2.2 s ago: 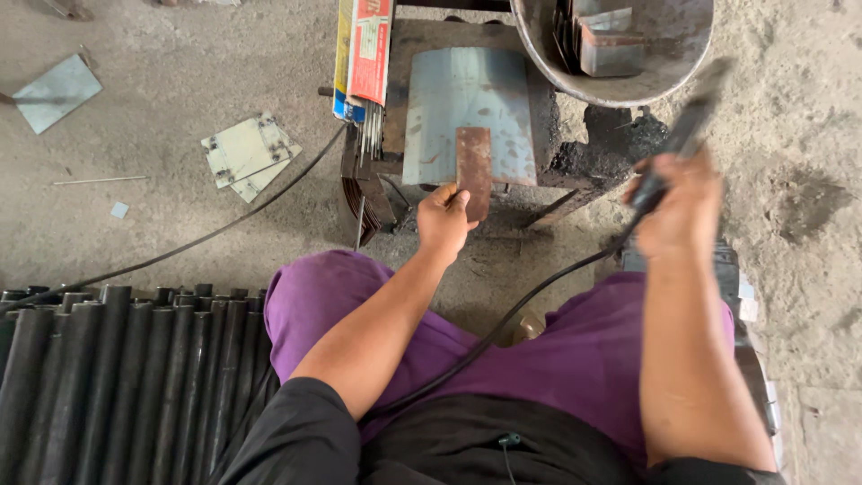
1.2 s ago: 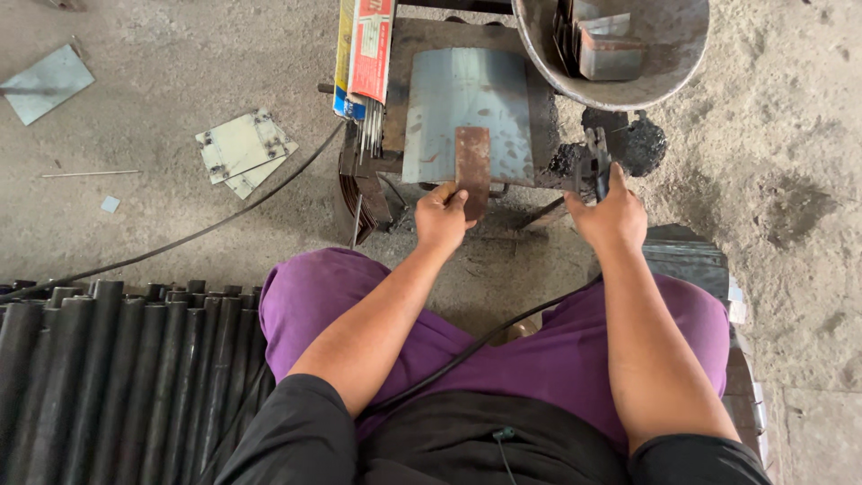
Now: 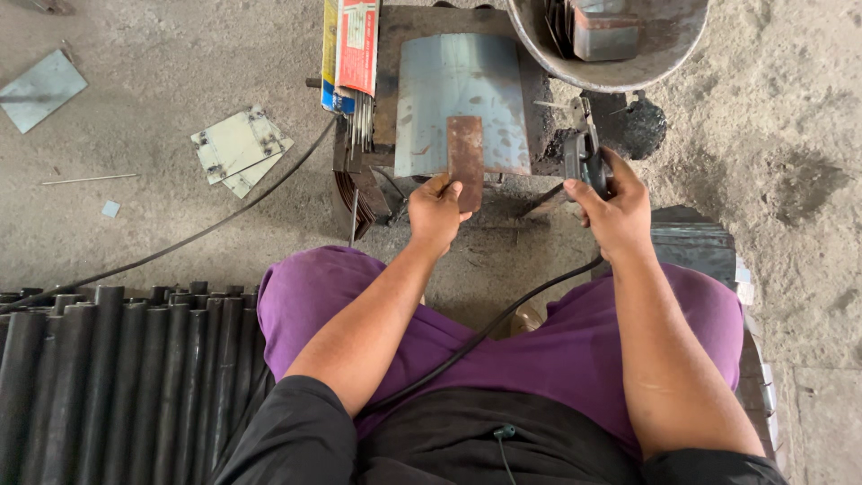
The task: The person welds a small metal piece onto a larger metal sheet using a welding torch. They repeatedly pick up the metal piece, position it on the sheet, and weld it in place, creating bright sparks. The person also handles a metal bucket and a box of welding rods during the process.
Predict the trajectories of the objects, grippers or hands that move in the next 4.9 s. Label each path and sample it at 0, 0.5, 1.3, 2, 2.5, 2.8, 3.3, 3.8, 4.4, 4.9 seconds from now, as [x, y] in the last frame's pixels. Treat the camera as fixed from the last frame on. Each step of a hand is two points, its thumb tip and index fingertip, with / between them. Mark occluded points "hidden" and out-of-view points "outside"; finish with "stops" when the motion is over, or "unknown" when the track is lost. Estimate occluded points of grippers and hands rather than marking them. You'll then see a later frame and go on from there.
black welding electrode holder: [586, 156] [583, 158] [577, 158] [567, 163] [563, 166] [550, 168] [563, 163] [541, 166] [535, 180] [531, 178]
right hand: [569, 185]/[599, 149] [562, 188]/[594, 151] [556, 188]/[588, 154] [542, 193]/[575, 156] [538, 197]/[567, 161] [525, 207]/[565, 160] [532, 202]/[582, 158] [522, 205]/[543, 163] [516, 204]/[539, 164] [511, 205]/[538, 167]

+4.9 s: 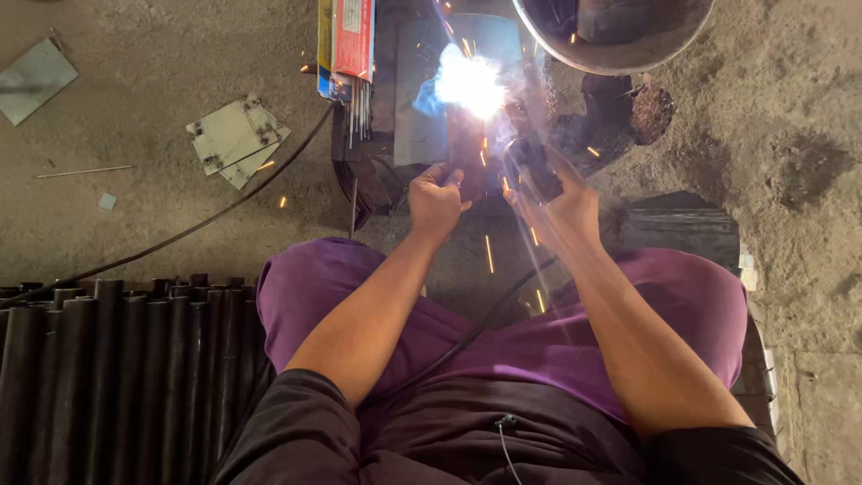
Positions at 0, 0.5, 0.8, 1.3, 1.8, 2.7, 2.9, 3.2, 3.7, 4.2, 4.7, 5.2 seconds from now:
black welding electrode holder: [531, 164] [529, 168] [531, 169] [532, 169] [537, 169] [578, 141] [528, 183] [477, 219] [462, 217] [463, 208] stops
rusty metal strip: [466, 154] [466, 152] [468, 155] [468, 155] [472, 155] [482, 146] [486, 147] [493, 143] [500, 147] [501, 159] hidden hidden
left hand: [461, 170]/[465, 164] [459, 172]/[459, 164] [457, 172]/[460, 164] [459, 171]/[452, 162] [465, 172]/[459, 169] [479, 192]/[469, 209] [480, 193]/[473, 212] [482, 197]/[490, 198] [493, 206]/[497, 204] [491, 213]/[494, 202] [481, 194]/[492, 189] [488, 205]/[493, 195]
right hand: [511, 192]/[538, 152] [509, 195]/[542, 146] [509, 196]/[540, 146] [510, 197]/[547, 146] [514, 197]/[541, 146] [576, 174]/[596, 124] [533, 214]/[539, 159] [485, 253]/[473, 215] [474, 255]/[458, 218] [471, 247]/[456, 210] stops

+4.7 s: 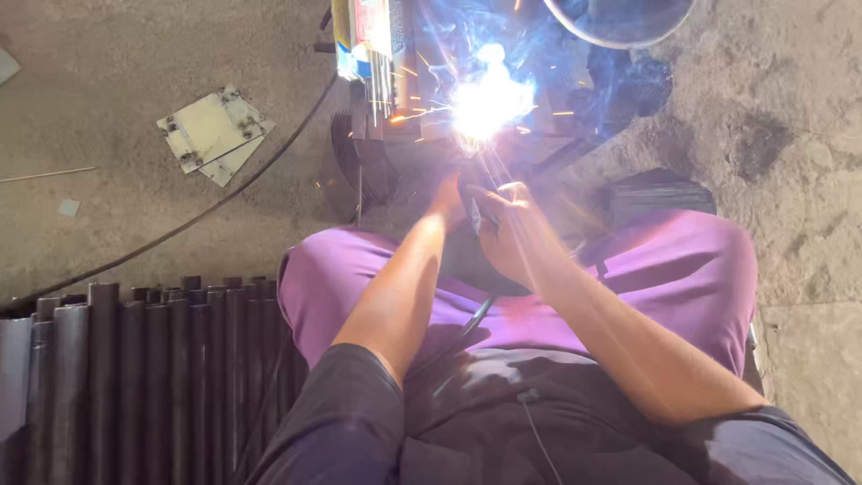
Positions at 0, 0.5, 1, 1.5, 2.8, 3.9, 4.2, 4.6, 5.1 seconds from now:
black welding electrode holder: [474, 186] [475, 189] [479, 190] [478, 199] [559, 159] [546, 169] [544, 171] [546, 159] [542, 163]
rusty metal strip: hidden hidden hidden [475, 145] [507, 133] stops
left hand: [470, 183]/[480, 178] [480, 192]/[484, 183] [457, 163]/[478, 168] [472, 197]/[478, 191] [471, 186]/[449, 199] [463, 181]/[441, 186] [468, 179]/[451, 200] [480, 192]/[455, 203] [478, 197]/[453, 205]
right hand: [485, 222]/[473, 188] [488, 220]/[472, 188] [489, 219]/[472, 193] [486, 221]/[473, 188] [552, 177]/[562, 155] [537, 197]/[547, 161] [534, 198]/[549, 159] [535, 186]/[552, 149] [529, 188]/[544, 150]

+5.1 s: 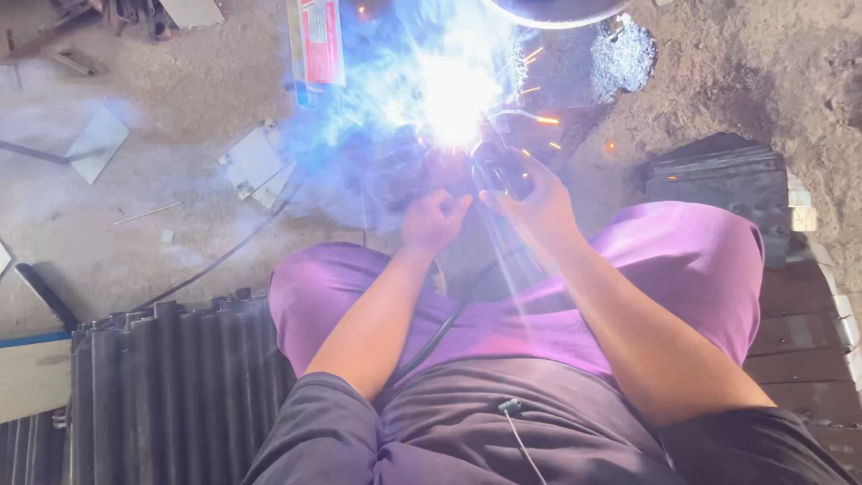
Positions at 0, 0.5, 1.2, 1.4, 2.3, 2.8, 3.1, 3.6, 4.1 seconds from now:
black welding electrode holder: [501, 167] [500, 171] [499, 168] [499, 170] [514, 144] [510, 149] [515, 159] [511, 151] [513, 152]
left hand: [468, 202]/[448, 213] [469, 201]/[450, 208] [468, 199]/[447, 202] [468, 200]/[449, 207] [480, 234]/[464, 224] [476, 233]/[458, 195] [475, 228]/[461, 196] [472, 225]/[455, 202] [473, 222]/[454, 193]
right hand: [485, 197]/[507, 151] [489, 201]/[505, 156] [486, 201]/[506, 153] [485, 205]/[503, 156] [505, 175]/[527, 136] [495, 180]/[515, 146] stops

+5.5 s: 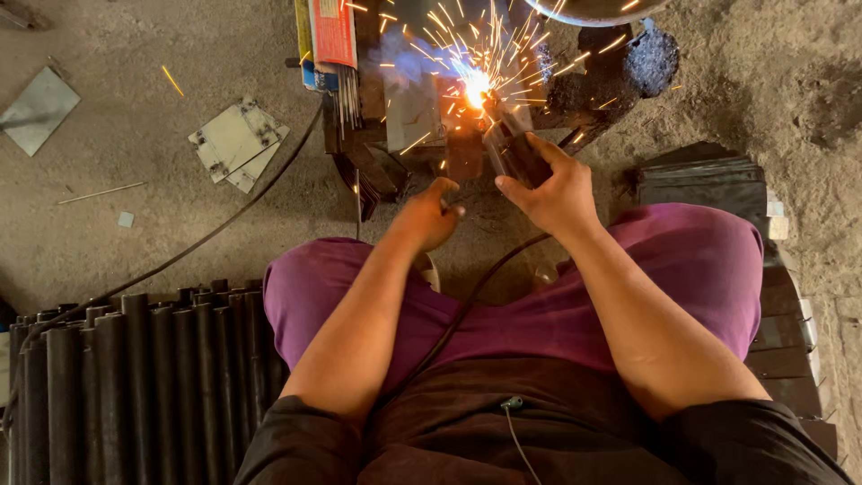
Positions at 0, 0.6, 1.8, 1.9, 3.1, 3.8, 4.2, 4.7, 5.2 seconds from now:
black welding electrode holder: [513, 148] [633, 126] [644, 184] [630, 197] [614, 201] [697, 221] [567, 260] [565, 225] [526, 260]
rusty metal strip: [462, 135] [462, 135] [462, 135] [462, 135] [462, 135] [462, 135] [490, 108] [501, 100] [507, 101]
long welding rod: hidden hidden [204, 337] [292, 301] [489, 225] [615, 97] [502, 150] [499, 117] [469, 153]
left hand: [461, 211]/[452, 185] [343, 132]/[337, 139] [110, 295]/[121, 272] [249, 240]/[252, 225] [454, 250]/[462, 236] [441, 147]/[421, 146] [497, 161]/[506, 169] [511, 153]/[517, 166] [519, 152]/[509, 181]
right hand: [503, 182]/[531, 135] [653, 141]/[609, 115] [611, 208]/[626, 171] [598, 218]/[615, 179] [597, 228]/[622, 179] [645, 247]/[681, 195] [524, 299]/[578, 213] [516, 262]/[563, 192] [507, 288]/[521, 206]

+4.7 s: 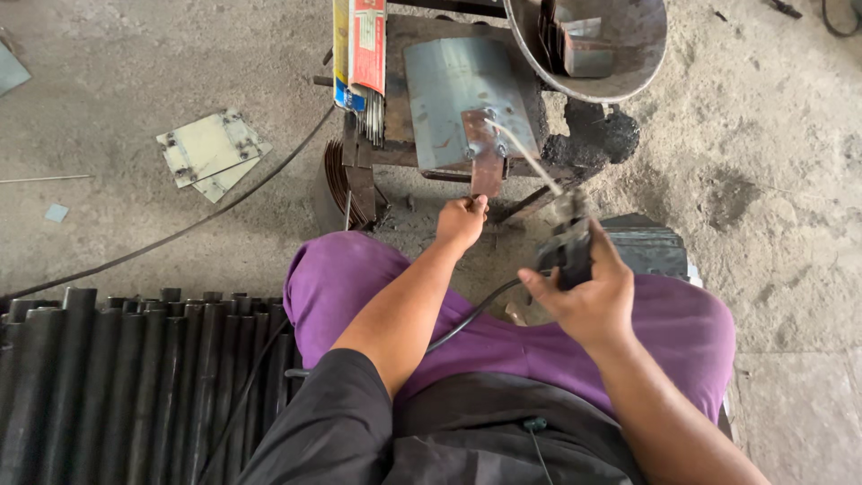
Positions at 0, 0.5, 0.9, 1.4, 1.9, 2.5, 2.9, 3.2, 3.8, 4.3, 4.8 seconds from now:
black welding electrode holder: [570, 245] [536, 272] [592, 246] [572, 258] [560, 267] [522, 280] [481, 275] [475, 270] [475, 266] [474, 262] [481, 254]
long welding rod: [527, 154] [498, 177] [542, 154] [528, 166] [515, 173] [497, 209] [459, 182] [455, 180] [457, 184] [458, 180] [463, 176]
left hand: [484, 199]/[484, 211] [490, 199]/[476, 224] [490, 197]/[470, 226] [490, 196]/[471, 223] [491, 197]/[469, 221] [488, 198]/[466, 218] [488, 199]/[470, 220] [487, 199]/[472, 215] [489, 199]/[475, 215] stops
right hand: [525, 273]/[568, 219] [513, 298]/[538, 225] [547, 267]/[583, 231] [533, 276]/[582, 223] [525, 290]/[553, 233] [508, 304]/[522, 244] [480, 298]/[486, 240] [475, 295]/[477, 236] [475, 293]/[473, 238] [475, 290]/[477, 236] [479, 283]/[481, 229]

